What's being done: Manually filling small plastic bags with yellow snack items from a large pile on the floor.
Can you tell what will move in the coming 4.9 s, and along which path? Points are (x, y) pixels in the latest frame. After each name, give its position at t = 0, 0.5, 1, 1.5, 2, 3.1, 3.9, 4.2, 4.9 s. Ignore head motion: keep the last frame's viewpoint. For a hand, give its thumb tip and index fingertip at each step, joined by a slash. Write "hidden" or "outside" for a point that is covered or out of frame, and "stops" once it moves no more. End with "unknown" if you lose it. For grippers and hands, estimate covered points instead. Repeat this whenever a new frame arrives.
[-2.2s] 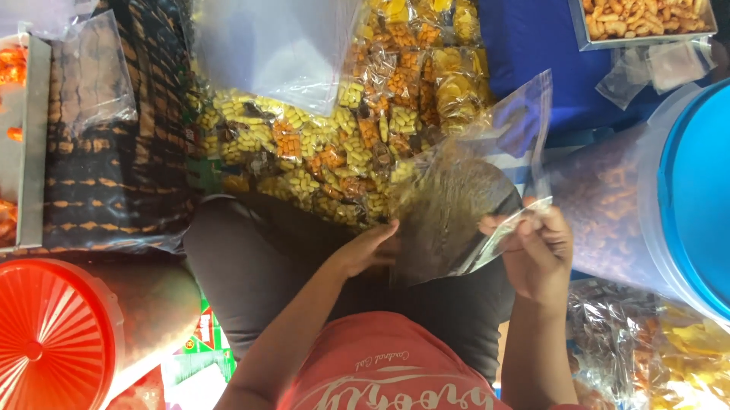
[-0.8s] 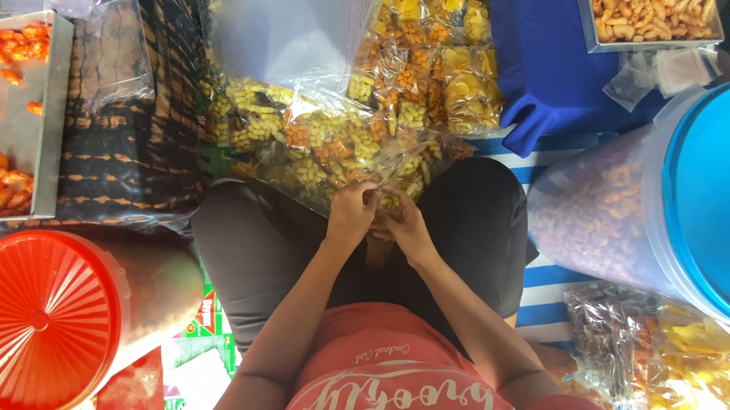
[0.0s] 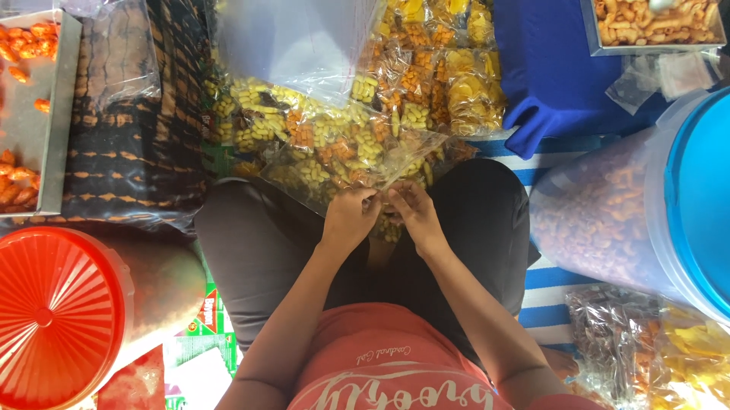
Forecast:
small packet of yellow chips: hidden hidden hidden hidden hidden hidden (396, 186) (393, 232) (386, 238)
left hand: (377, 196)/(376, 196) (377, 196)/(377, 197) (366, 183)/(368, 183) (385, 189)/(385, 185) (397, 210)/(406, 209) (385, 204)/(394, 180) (386, 193)/(375, 168) (386, 222)/(382, 217) (358, 216)/(365, 232)
right hand: (391, 190)/(390, 190) (386, 197)/(390, 192) (394, 200)/(394, 190) (401, 201)/(386, 197) (351, 186)/(350, 160) (421, 30)/outside (391, 208)/(401, 182) (399, 212)/(399, 216) (405, 210)/(405, 216)

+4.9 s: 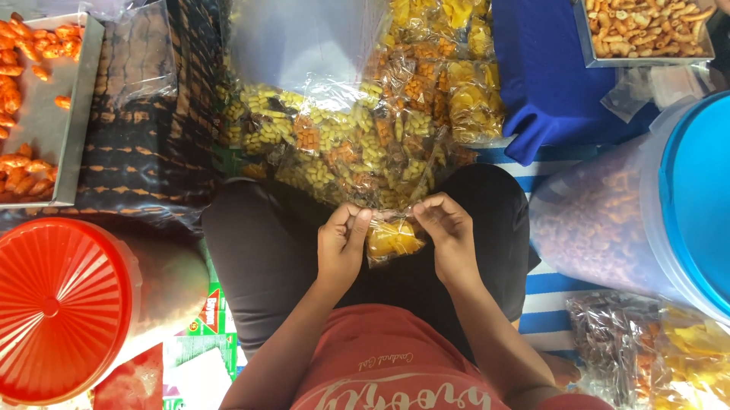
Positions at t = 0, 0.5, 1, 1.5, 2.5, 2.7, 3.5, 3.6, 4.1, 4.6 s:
small packet of yellow chips: (394, 236) (392, 239) (405, 223) (391, 209) (397, 207) (393, 205) (431, 199) (439, 188) (403, 200) (395, 212)
left hand: (366, 213)/(373, 229) (361, 209)/(373, 219) (369, 218)/(360, 179) (400, 225)/(386, 209) (380, 210)/(389, 198) (386, 223)/(385, 191) (353, 202)/(383, 176) (349, 201)/(384, 176) (377, 226)/(385, 191) (394, 222)/(394, 211)
right hand: (412, 208)/(412, 215) (422, 212)/(423, 219) (446, 204)/(447, 210) (400, 229)/(410, 212) (438, 224)/(412, 231) (427, 221)/(437, 192) (443, 210)/(459, 199) (453, 206)/(469, 196) (424, 216)/(435, 215) (397, 235)/(406, 216)

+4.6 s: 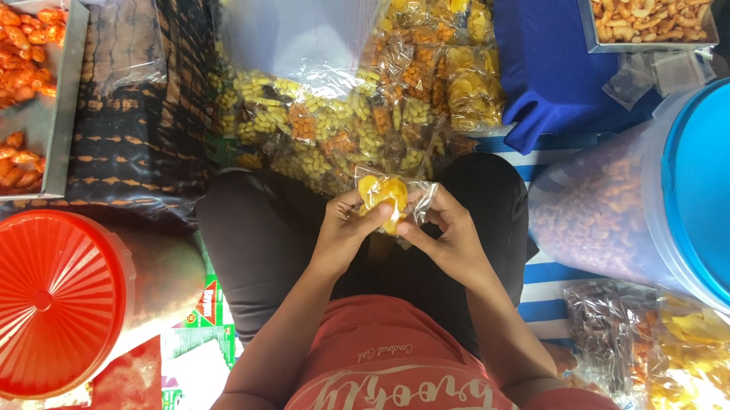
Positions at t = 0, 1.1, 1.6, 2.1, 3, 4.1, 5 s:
large clear plastic bag: (359, 146) (359, 146) (359, 146) (359, 146) (360, 149) (360, 148) (395, 150)
small packet of yellow chips: (391, 200) (396, 202) (410, 193) (416, 195) (482, 163) (457, 157) (397, 167)
left hand: (391, 211)/(390, 200) (393, 217)/(385, 192) (393, 214)/(387, 186) (389, 212)/(392, 195) (398, 172)/(394, 171) (397, 170)/(394, 168) (419, 195)/(438, 151)
right hand: (393, 223)/(403, 204) (391, 227)/(399, 204) (405, 214)/(411, 200) (424, 193)/(429, 174) (494, 167)/(500, 164) (459, 161)/(468, 153) (414, 174)/(421, 169)

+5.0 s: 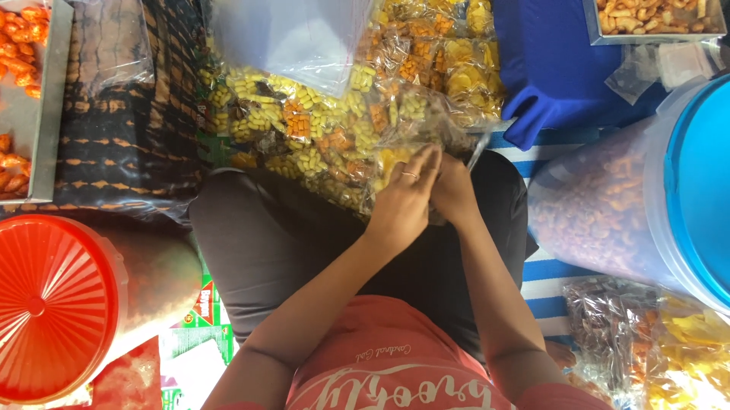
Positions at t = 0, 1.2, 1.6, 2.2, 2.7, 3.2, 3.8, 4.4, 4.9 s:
large clear plastic bag: (394, 148) (438, 177) (449, 182) (399, 133) (400, 133) (390, 129) stops
small packet of yellow chips: (396, 165) (366, 188) (364, 191) (346, 167) (354, 171) (344, 170) stops
small packet of yellow chips: hidden hidden hidden hidden hidden outside (408, 161) (405, 192) (417, 208)
left hand: (419, 194)/(438, 150) (339, 158)/(351, 156) (362, 169)/(371, 159) (339, 135)/(334, 132) (331, 130)/(312, 116) (323, 111)/(298, 94) (410, 175)/(398, 148) (394, 201)/(381, 179) (381, 196)/(389, 184)
right hand: (414, 172)/(421, 167) (382, 210)/(383, 178) (378, 197)/(376, 174) (451, 106)/(448, 95) (473, 25)/(467, 14) (465, 18)/outside (433, 174)/(445, 149) (405, 205)/(411, 183) (418, 213)/(421, 195)

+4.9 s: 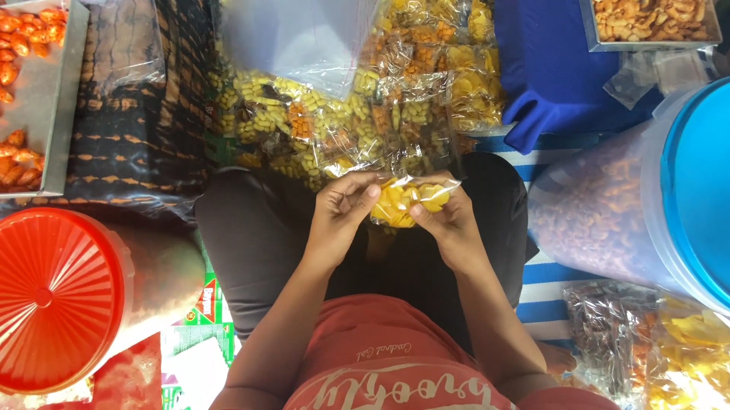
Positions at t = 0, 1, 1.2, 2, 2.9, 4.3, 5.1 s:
small packet of yellow chips: (411, 199) (408, 221) (405, 222) (416, 218) (388, 207) (382, 208) (377, 222)
left hand: (375, 187)/(383, 176) (381, 211)/(385, 201) (381, 210)/(383, 205) (402, 216)/(400, 166) (406, 211)/(400, 181) (394, 209)/(389, 192) (390, 218)/(389, 207)
right hand: (412, 204)/(415, 187) (428, 201)/(410, 175) (425, 202)/(403, 176) (430, 183)/(395, 219) (415, 184)/(414, 185) (400, 176)/(408, 188) (395, 201)/(401, 205)

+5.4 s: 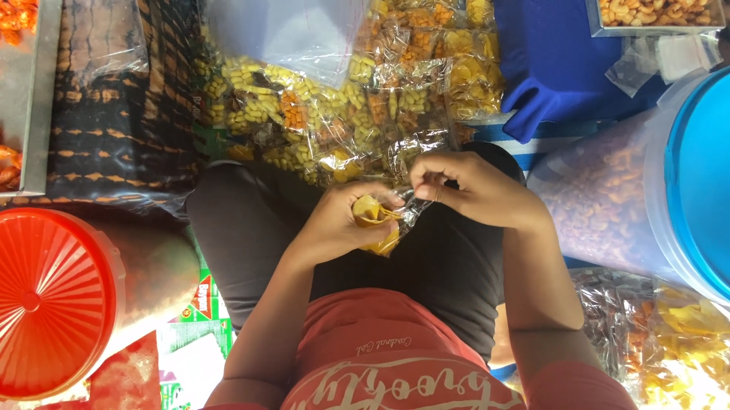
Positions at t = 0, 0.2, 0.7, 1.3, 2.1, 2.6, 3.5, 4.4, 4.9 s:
small packet of yellow chips: (382, 222) (385, 223) (386, 224) (388, 183) (397, 178) (386, 175) (389, 171) (402, 181) (407, 197)
left hand: (393, 227)/(397, 209) (397, 227)/(396, 202) (400, 236)/(404, 216) (392, 212)/(376, 142) (395, 197)/(388, 152) (361, 159)/(375, 146) (365, 157)/(369, 149) (371, 167)/(376, 166) (370, 169)/(366, 174)
right hand: (417, 187)/(419, 192) (414, 174)/(407, 167) (388, 173)/(385, 178) (407, 170)/(410, 168) (408, 151)/(411, 153) (406, 163)/(414, 148) (423, 154)/(423, 153) (450, 151)/(451, 153) (450, 166)/(454, 176)

